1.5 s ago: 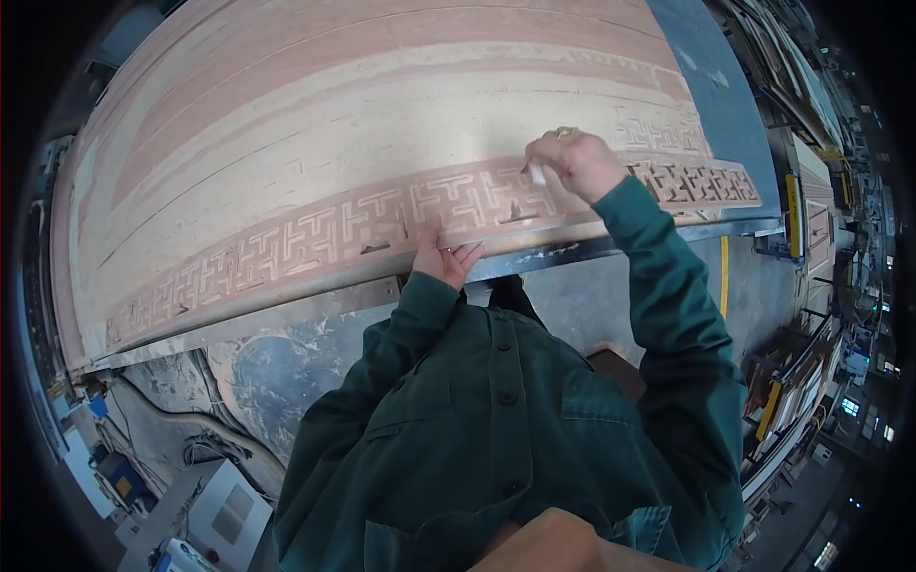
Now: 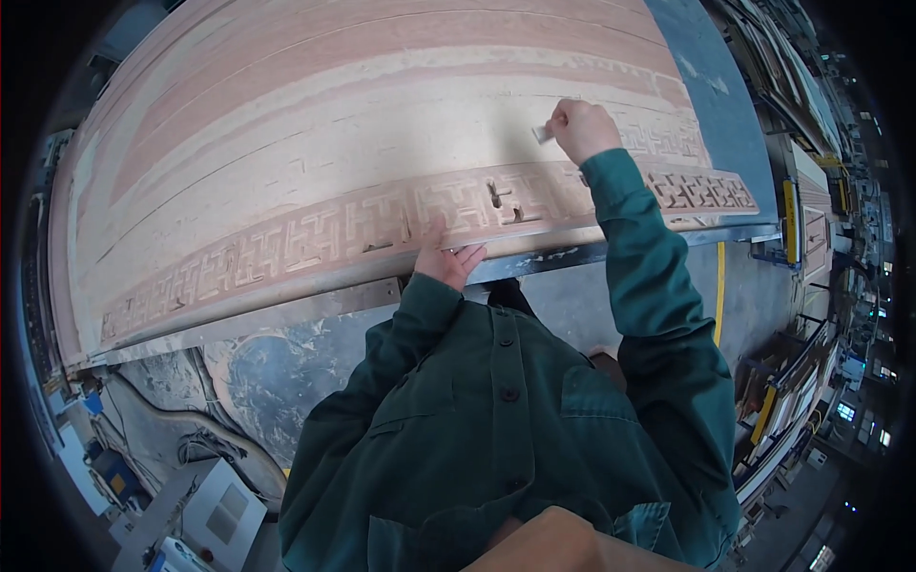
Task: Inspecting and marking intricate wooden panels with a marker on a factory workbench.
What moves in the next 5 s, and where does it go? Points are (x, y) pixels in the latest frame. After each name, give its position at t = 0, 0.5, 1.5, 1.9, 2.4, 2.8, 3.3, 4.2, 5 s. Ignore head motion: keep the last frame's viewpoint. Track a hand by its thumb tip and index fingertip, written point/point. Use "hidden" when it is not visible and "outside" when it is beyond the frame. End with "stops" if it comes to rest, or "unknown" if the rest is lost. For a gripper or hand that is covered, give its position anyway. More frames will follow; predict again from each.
small silver metal tool: (542, 133) (546, 162) (557, 182) (580, 176) (583, 176) (602, 202) (587, 221) (567, 147) (542, 134)
right hand: (553, 122)/(556, 121) (553, 145)/(555, 143) (568, 169)/(571, 172) (600, 161)/(597, 156) (599, 167)/(596, 165) (611, 202)/(608, 189) (597, 216)/(585, 208) (580, 138)/(578, 139) (550, 130)/(542, 124)

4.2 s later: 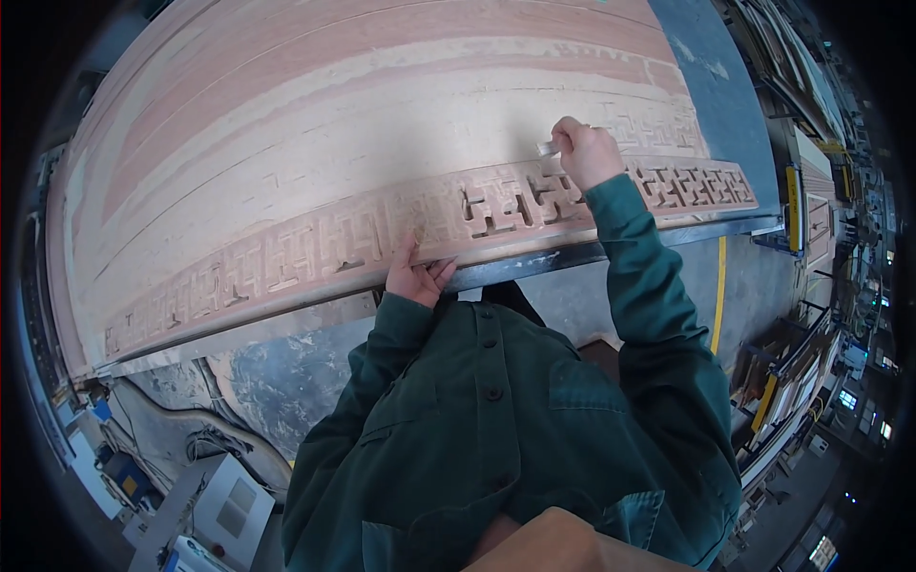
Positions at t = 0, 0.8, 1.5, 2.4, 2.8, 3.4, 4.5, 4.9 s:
long carved wooden lattice panel: (406, 220) (403, 226) (399, 221) (381, 228) (376, 228) (376, 225) (373, 226) (369, 230)
small silver metal tool: (547, 147) (517, 137) (472, 159) (448, 215) (430, 189) (433, 242) (374, 240) (373, 231)
left hand: (410, 236)/(430, 235) (415, 242)/(430, 238) (419, 243)/(432, 239) (412, 231)/(442, 227) (384, 240)/(436, 231) (382, 240)/(430, 234) (317, 266)/(337, 259) (312, 268)/(336, 257)
right hand: (561, 137)/(559, 138) (526, 131)/(516, 126) (476, 143)/(476, 137) (467, 198)/(468, 196) (441, 171)/(443, 165) (438, 232)/(434, 224) (375, 214)/(379, 212) (378, 205)/(386, 205)

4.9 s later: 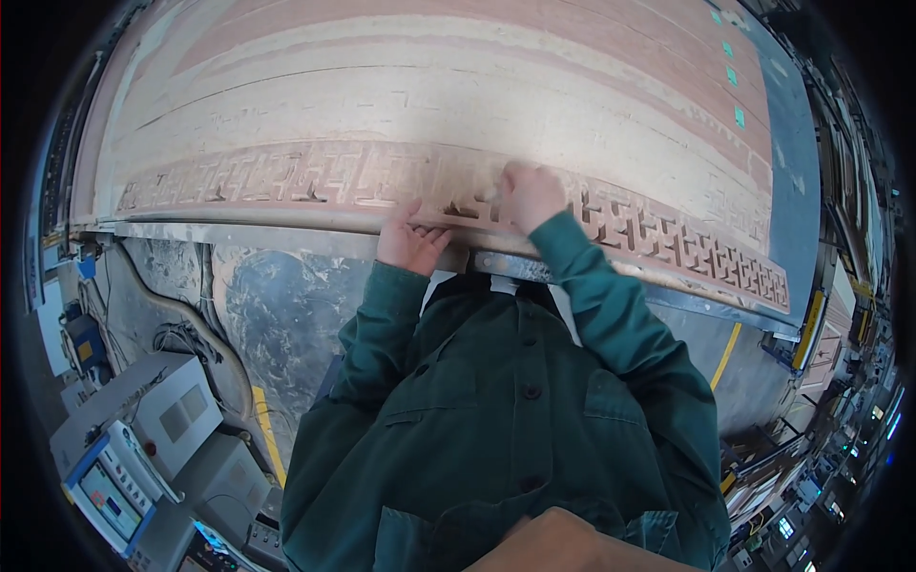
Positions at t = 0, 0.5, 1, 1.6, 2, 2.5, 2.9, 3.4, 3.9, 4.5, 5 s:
long carved wooden lattice panel: (484, 189) (488, 190) (486, 192) (489, 189) (487, 190) (491, 189) (491, 188) (494, 188) (517, 192) (542, 191) (492, 180)
small silver metal tool: (490, 192) (546, 154) (545, 173) (536, 187) (554, 134) (554, 168) (553, 171) (631, 156) (717, 266) (619, 204) (612, 179)
left hand: (414, 199)/(433, 200) (420, 201)/(436, 204) (419, 201)/(434, 204) (420, 198)/(437, 200) (419, 202)/(437, 204) (422, 199)/(439, 202) (424, 195)/(439, 199) (414, 179)/(431, 188) (431, 201)/(441, 196) (486, 176)/(501, 177) (239, 180)/(255, 172)
right hand: (507, 170)/(512, 173) (557, 136)/(561, 136) (549, 165)/(545, 161) (541, 168)/(535, 162) (564, 121)/(567, 113) (575, 150)/(575, 147) (568, 162)/(567, 163) (653, 155)/(656, 146) (722, 282)/(720, 283) (633, 225)/(626, 220) (637, 186)/(633, 189)

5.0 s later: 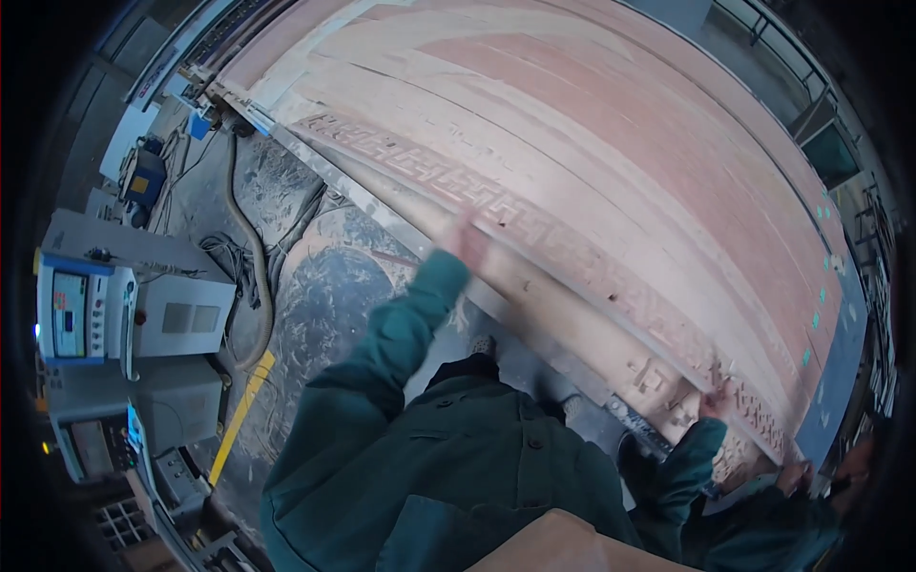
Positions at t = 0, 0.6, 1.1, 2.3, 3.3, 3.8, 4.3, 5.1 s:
long carved wooden lattice panel: (666, 343) (656, 313) (623, 280) (613, 261) (603, 265) (598, 256) (592, 247) (586, 243)
small silver metal tool: (716, 375) (689, 357) (507, 200) (508, 207) (506, 220) (492, 177) (465, 146) (444, 173)
left hand: (485, 204)/(496, 208) (400, 160)/(410, 162) (397, 157)/(425, 165) (401, 158)/(424, 169) (394, 164)/(422, 173) (393, 162)/(421, 170) (392, 162)/(421, 169) (401, 158)/(430, 164)
right hand: (729, 386)/(725, 387) (703, 365)/(705, 367) (524, 196)/(526, 193) (524, 205)/(529, 211) (517, 221)/(524, 219) (507, 173)/(506, 166) (472, 141)/(479, 142) (459, 171)/(462, 169)

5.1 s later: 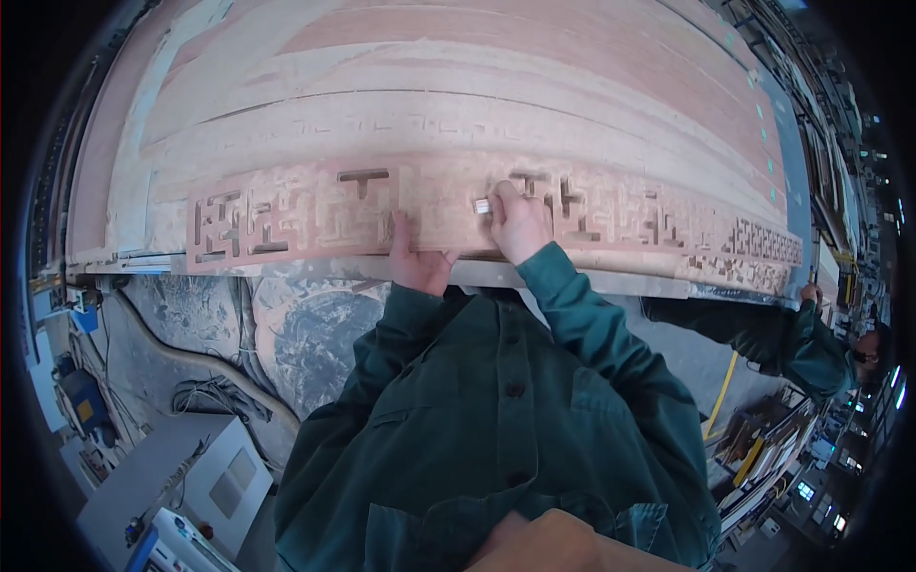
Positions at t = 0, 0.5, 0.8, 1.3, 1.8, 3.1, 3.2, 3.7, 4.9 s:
long carved wooden lattice panel: (693, 229) (688, 226) (691, 228) (685, 223) (688, 230) (664, 233) (667, 228) (670, 240) (664, 239)
small silver metal tool: (482, 206) (540, 222) (520, 239) (478, 199) (462, 216) (463, 186) (468, 188) (474, 198) (371, 173)
left hand: (398, 215)/(427, 196) (396, 214)/(423, 198) (396, 216)/(428, 199) (388, 215)/(424, 192) (390, 213)/(428, 192) (391, 213)/(428, 205) (383, 203)/(417, 203) (301, 180)/(298, 181) (292, 186)/(302, 187)
right hand: (502, 195)/(505, 191) (546, 212)/(544, 203) (534, 235)/(522, 221) (494, 188)/(499, 181) (489, 202)/(495, 198) (476, 168)/(474, 163) (482, 172)/(483, 170) (487, 181)/(485, 176) (375, 158)/(375, 150)

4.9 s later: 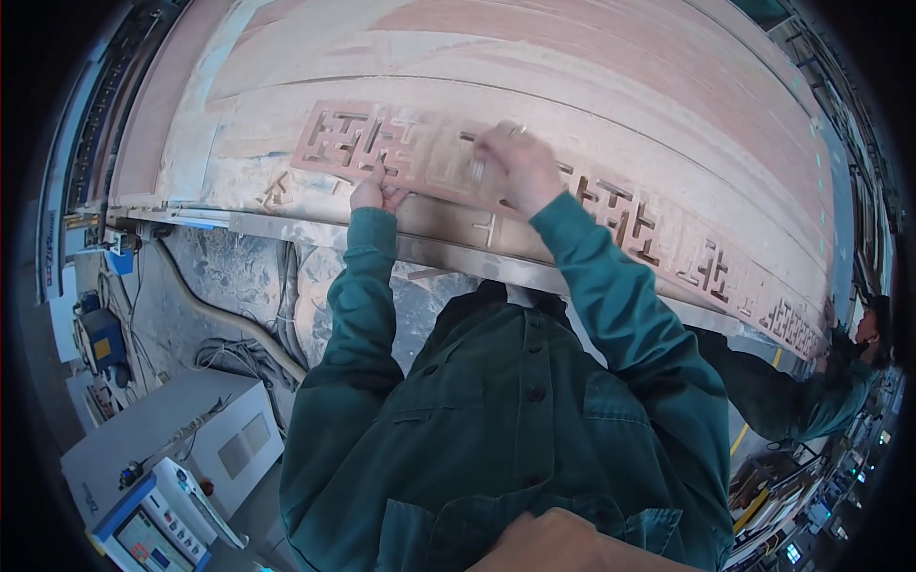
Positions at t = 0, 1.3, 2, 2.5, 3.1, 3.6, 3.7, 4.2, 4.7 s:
small silver metal tool: (477, 167) (432, 131) (415, 113) (395, 174) (518, 129) (492, 157) (477, 183) (503, 149) (566, 173)
left hand: (376, 165)/(386, 168) (374, 171)/(383, 177) (367, 184)/(376, 193) (365, 189)/(376, 196) (366, 189)/(373, 189) (362, 188)/(372, 191) (363, 189)/(373, 191) (360, 192)/(364, 188) (359, 184)/(362, 180)
right hand: (483, 154)/(484, 145) (445, 115)/(448, 106) (430, 112)/(435, 115) (407, 156)/(412, 155) (529, 114)/(532, 108) (511, 153)/(513, 153) (498, 169)/(501, 171) (512, 152)/(516, 154) (577, 159)/(578, 153)

